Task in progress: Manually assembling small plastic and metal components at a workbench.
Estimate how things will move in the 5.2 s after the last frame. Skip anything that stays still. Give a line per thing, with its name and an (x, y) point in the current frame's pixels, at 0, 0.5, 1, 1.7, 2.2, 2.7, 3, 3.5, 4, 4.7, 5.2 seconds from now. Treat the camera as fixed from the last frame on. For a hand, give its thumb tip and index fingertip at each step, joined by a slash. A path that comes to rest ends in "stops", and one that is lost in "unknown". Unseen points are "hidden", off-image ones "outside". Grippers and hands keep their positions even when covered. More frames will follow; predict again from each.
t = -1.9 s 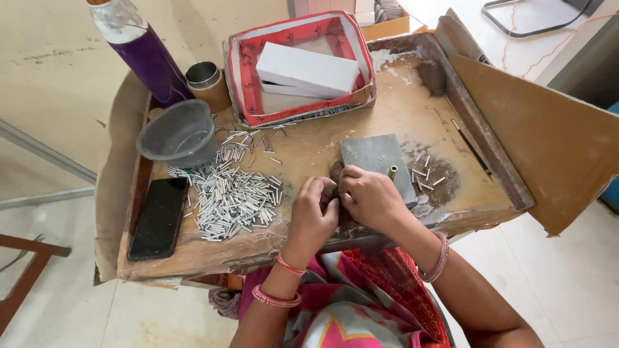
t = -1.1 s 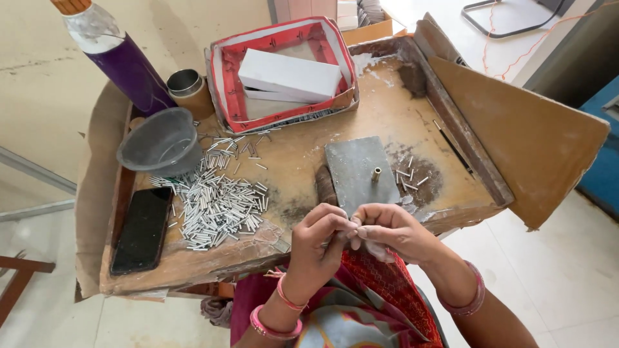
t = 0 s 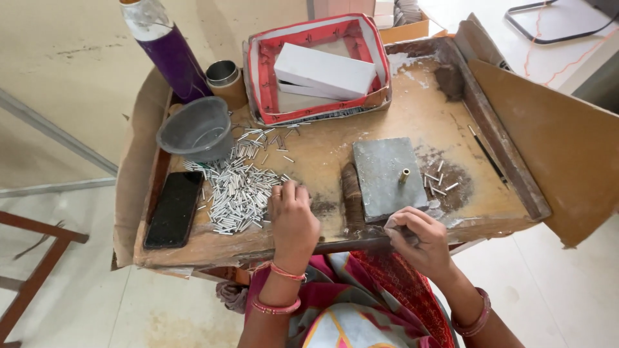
small silver ferrule: hidden hidden hidden (395, 244) (396, 243) (403, 247) (399, 247) (418, 194) hidden hidden hidden
left hand: (301, 202)/(304, 194) (389, 229)/(391, 223) (387, 252)/(393, 243) (394, 250)/(385, 246) (392, 247)/(384, 243) (398, 249)/(393, 255) (398, 249)/(389, 249) (394, 229)/(365, 192) (335, 193)/(364, 173) (350, 212)/(352, 201) (353, 215)/(353, 209)
right hand: (390, 229)/(392, 224) (406, 223)/(398, 228) (401, 251)/(394, 244) (409, 250)/(408, 242) (412, 247)/(409, 238) (413, 248)/(416, 239) (406, 249)/(407, 241) (422, 200)/(425, 195) (368, 226)/(365, 213) (364, 213)/(363, 206) (378, 213)/(379, 203)

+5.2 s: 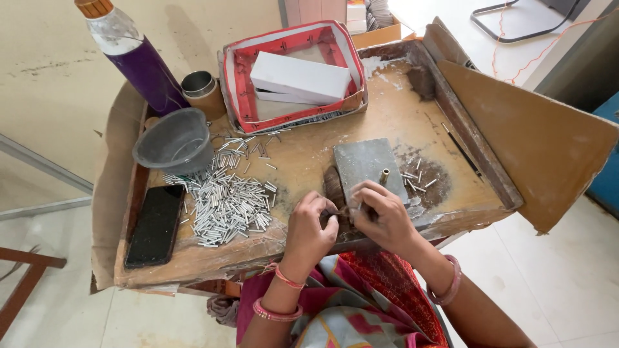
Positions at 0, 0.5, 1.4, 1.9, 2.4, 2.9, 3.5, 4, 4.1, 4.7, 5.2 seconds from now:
small brass tube: (384, 176) (384, 176) (384, 176) (383, 177) (368, 199) stops
left hand: (333, 218)/(332, 212) (307, 204)/(307, 196) (378, 242)/(377, 243) (387, 182)/(385, 174) (369, 206)/(362, 199) (363, 208)/(359, 199) (364, 210)/(358, 202) (372, 222)/(368, 224) (372, 232)/(367, 234) (270, 211)/(263, 205) (349, 230)/(358, 222)
right hand: (357, 214)/(356, 204) (372, 244)/(371, 233) (383, 250)/(386, 238) (398, 219)/(397, 216) (379, 194)/(378, 190) (371, 207)/(364, 185) (369, 198)/(367, 190) (383, 222)/(381, 213) (380, 235)/(381, 221) (379, 243)/(378, 238) (378, 236)/(376, 232)

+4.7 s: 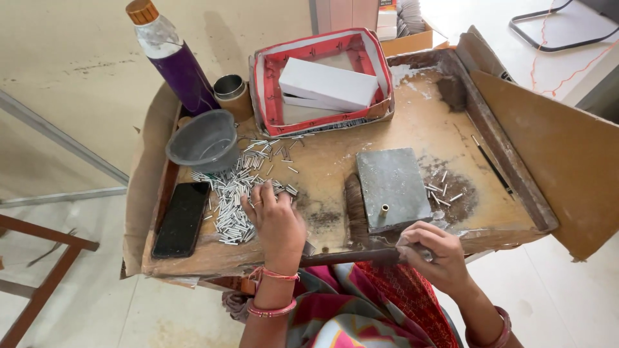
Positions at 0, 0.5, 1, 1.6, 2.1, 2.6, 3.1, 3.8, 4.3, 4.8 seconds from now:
small silver ferrule: hidden hidden hidden (404, 247) (404, 245) (410, 245) (413, 251) (412, 220) hidden hidden
left hand: (293, 207)/(287, 201) (372, 232)/(382, 224) (394, 246)/(397, 238) (402, 252)/(396, 248) (401, 252)/(391, 247) (406, 250)/(400, 248) (408, 252)/(401, 249) (399, 220)/(394, 222) (363, 195)/(358, 188) (330, 165)/(350, 165)
right hand: (401, 248)/(401, 242) (401, 240)/(399, 237) (408, 242)/(401, 237) (422, 250)/(420, 245) (416, 251)/(417, 245) (421, 253)/(419, 244) (419, 254)/(424, 247) (425, 221)/(428, 216) (388, 194)/(388, 185) (360, 204)/(358, 194)

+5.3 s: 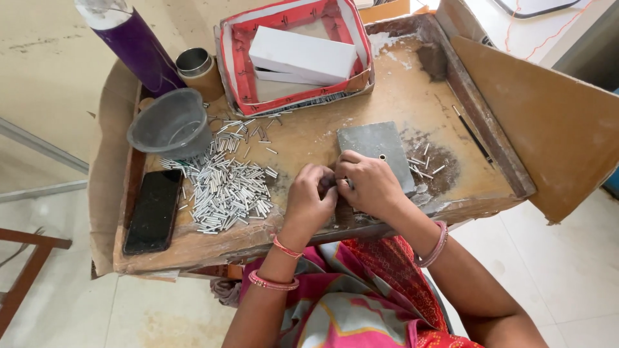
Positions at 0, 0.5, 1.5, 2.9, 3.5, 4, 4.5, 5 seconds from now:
small silver ferrule: hidden hidden hidden hidden hidden (381, 220) (389, 229) (386, 223)
left hand: (330, 187)/(329, 178) (350, 198)/(347, 177) (362, 235)/(361, 234) (289, 186)/(300, 175) (378, 227)/(384, 218) (377, 231)/(387, 225) (387, 234)/(379, 232) (386, 230)/(379, 228)
right hand: (340, 183)/(341, 176) (368, 187)/(365, 187) (375, 236)/(376, 228) (380, 217)/(381, 211) (391, 218)/(384, 216) (399, 230)/(395, 225) (406, 229)/(406, 224) (398, 230)/(397, 223)

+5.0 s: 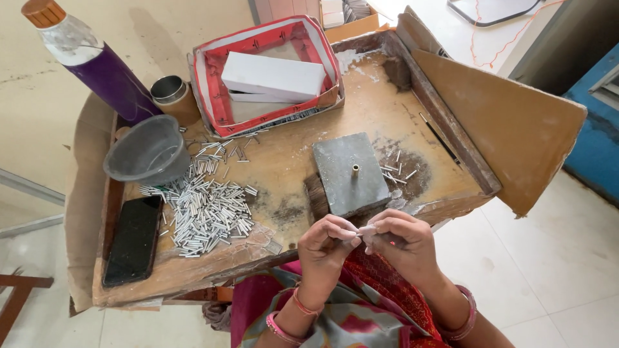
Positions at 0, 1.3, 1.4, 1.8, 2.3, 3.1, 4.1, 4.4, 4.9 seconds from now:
left hand: (359, 240)/(351, 238) (353, 238)/(347, 239) (358, 241)/(351, 242) (350, 236)/(346, 242) (358, 240)/(352, 244) (360, 239)/(363, 233) (364, 248)/(368, 248) (362, 245)/(362, 245) (330, 255)/(328, 246)
right hand: (370, 239)/(368, 233) (370, 248)/(380, 226) (367, 248)/(374, 229) (367, 248)/(376, 233) (370, 242)/(371, 234) (367, 241)/(379, 218) (374, 240)/(374, 235) (378, 242)/(376, 228) (367, 242)/(365, 238)

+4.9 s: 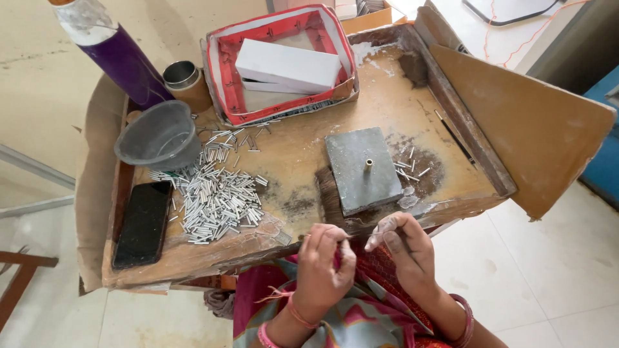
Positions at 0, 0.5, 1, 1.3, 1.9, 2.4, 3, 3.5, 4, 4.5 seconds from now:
small silver ferrule: hidden hidden hidden hidden (353, 241) (362, 232) (420, 175) hidden hidden hidden
left hand: (344, 246)/(342, 237) (337, 257)/(336, 241) (304, 230)/(306, 222) (328, 231)/(327, 211) (348, 241)/(342, 244) (359, 233)/(350, 237) (346, 198)/(325, 169) (292, 168)/(315, 153) (317, 208)/(320, 199) (322, 212)/(321, 205)
right hand: (382, 235)/(380, 231) (347, 230)/(347, 222) (335, 216)/(333, 202) (345, 233)/(344, 217) (364, 243)/(364, 235) (366, 232)/(370, 229) (416, 172)/(421, 168) (334, 215)/(332, 206) (335, 212)/(332, 203) (345, 206)/(342, 197)

